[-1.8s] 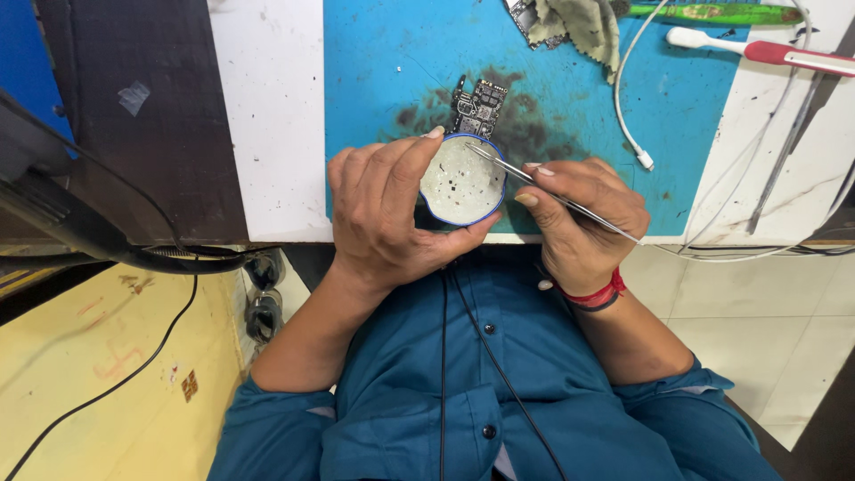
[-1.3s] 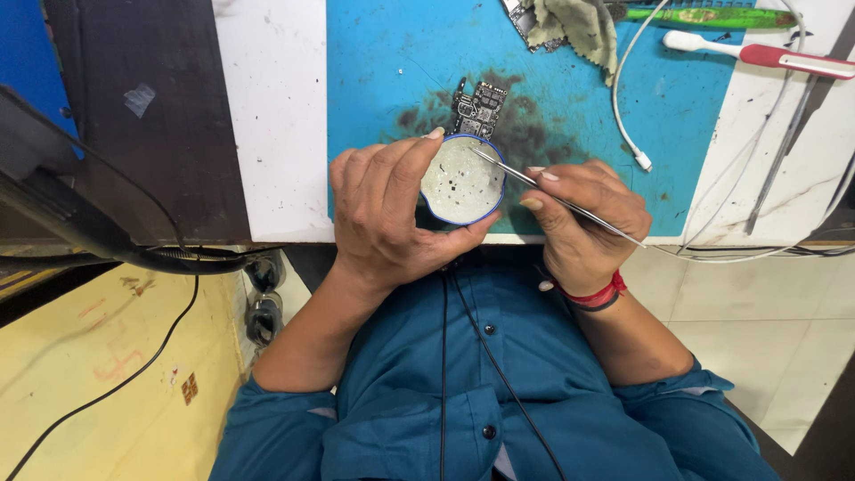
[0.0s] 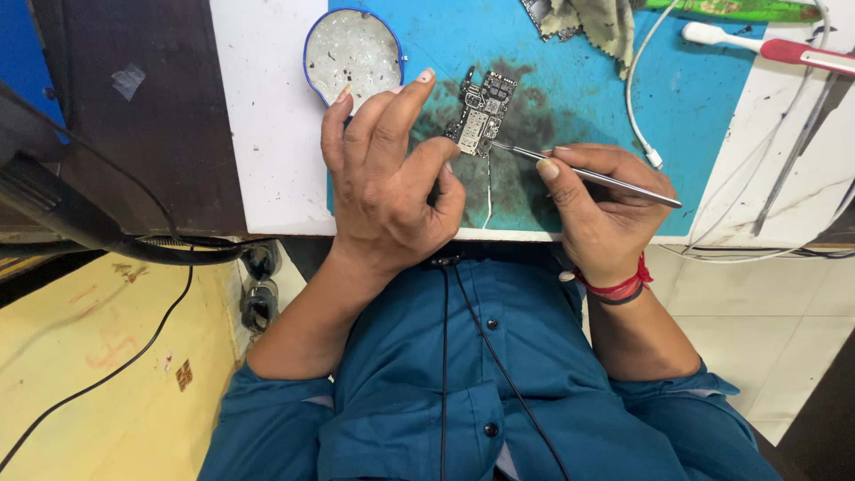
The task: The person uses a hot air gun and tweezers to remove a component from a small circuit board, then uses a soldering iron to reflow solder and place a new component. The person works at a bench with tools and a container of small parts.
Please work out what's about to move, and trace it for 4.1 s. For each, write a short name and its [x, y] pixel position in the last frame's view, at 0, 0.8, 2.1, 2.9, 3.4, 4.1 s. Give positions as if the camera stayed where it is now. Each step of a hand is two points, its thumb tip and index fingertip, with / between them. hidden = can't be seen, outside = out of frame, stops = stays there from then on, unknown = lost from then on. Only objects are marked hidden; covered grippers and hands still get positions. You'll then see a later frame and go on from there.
metal tweezers: [594, 176] [592, 179] [586, 180] [582, 185] [585, 184] [559, 206]
left hand: [442, 167]/[446, 154] [443, 166]/[446, 153] [446, 165]/[447, 154] [447, 161]/[451, 150] [445, 159]/[452, 146] [474, 190]/[487, 160]
right hand: [549, 164]/[562, 151] [553, 164]/[567, 157] [545, 167]/[559, 157] [542, 171]/[555, 164] [544, 170]/[557, 165] [517, 206]/[549, 192]

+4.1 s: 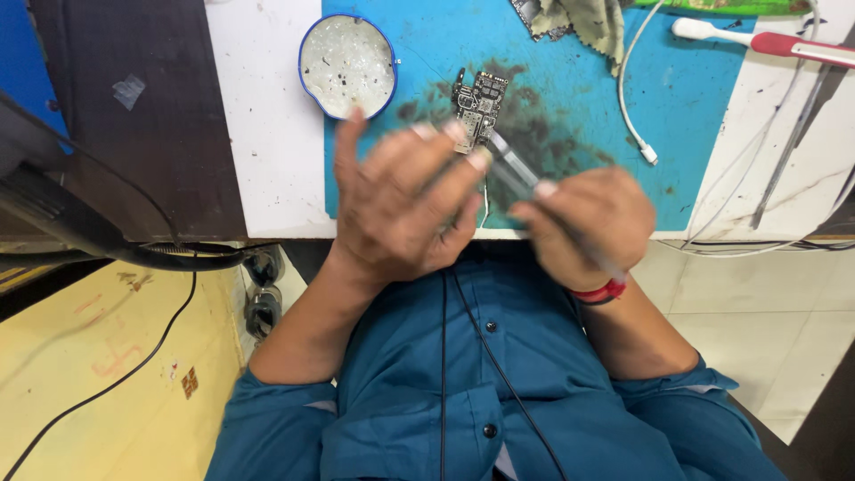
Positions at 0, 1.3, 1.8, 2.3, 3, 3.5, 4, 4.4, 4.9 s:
metal tweezers: [550, 203] [365, 190] [369, 188] [371, 177] [379, 149] [392, 150] stops
green soldering iron: hidden hidden hidden hidden [587, 209] [574, 202] [569, 200] stops
left hand: [466, 190]/[477, 160] [424, 175]/[404, 159] [427, 175]/[408, 158] [429, 171]/[407, 148] [428, 141]/[414, 129] [437, 142]/[425, 130] stops
right hand: [509, 205]/[539, 190] [825, 154]/outside unknown

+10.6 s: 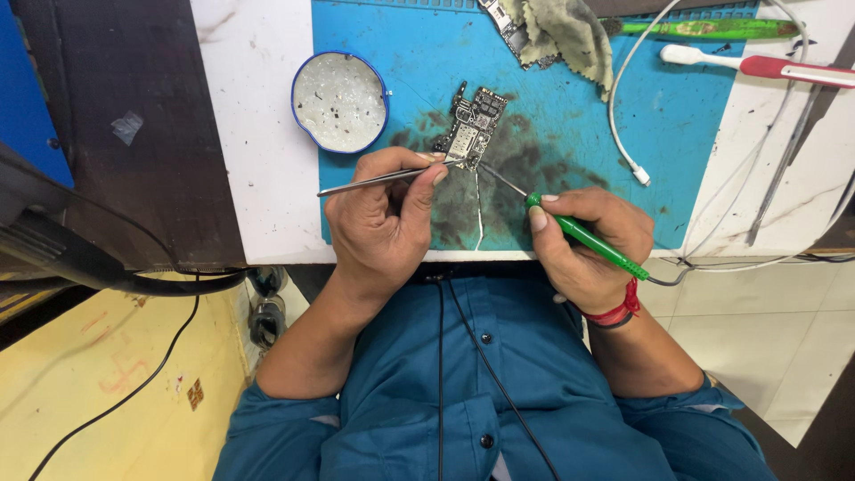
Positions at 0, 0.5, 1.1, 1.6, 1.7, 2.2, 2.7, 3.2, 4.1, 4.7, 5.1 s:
metal tweezers: [390, 178] [390, 178] [391, 176] [391, 176] [390, 176] [392, 173] [392, 174] [392, 172] [363, 170] [365, 162] [373, 165]
small black circuit board: [470, 128] [470, 128] [470, 128] [470, 128] [470, 128] [470, 128] [470, 128] [470, 128] [486, 142] [478, 128] [478, 128]
green soldering iron: [564, 222] [565, 220] [567, 217] [565, 221] [564, 221] [564, 220] [564, 219] [569, 215] [520, 130] [556, 204] [541, 217]
left hand: [439, 169]/[425, 159] [438, 167]/[425, 158] [438, 167]/[425, 158] [439, 166]/[426, 157] [439, 166]/[426, 157] [440, 165]/[427, 156] [441, 165]/[427, 155] [441, 164]/[425, 155] [408, 165]/[387, 150] [413, 155]/[396, 143] [421, 154]/[407, 143]
right hand: [537, 207]/[548, 200] [539, 207]/[551, 201] [540, 204]/[552, 197] [540, 206]/[551, 199] [540, 207]/[549, 199] [539, 206]/[548, 198] [539, 206]/[548, 198] [547, 203]/[558, 195] [507, 166]/[494, 117] [538, 196]/[543, 174] [522, 204]/[535, 198]

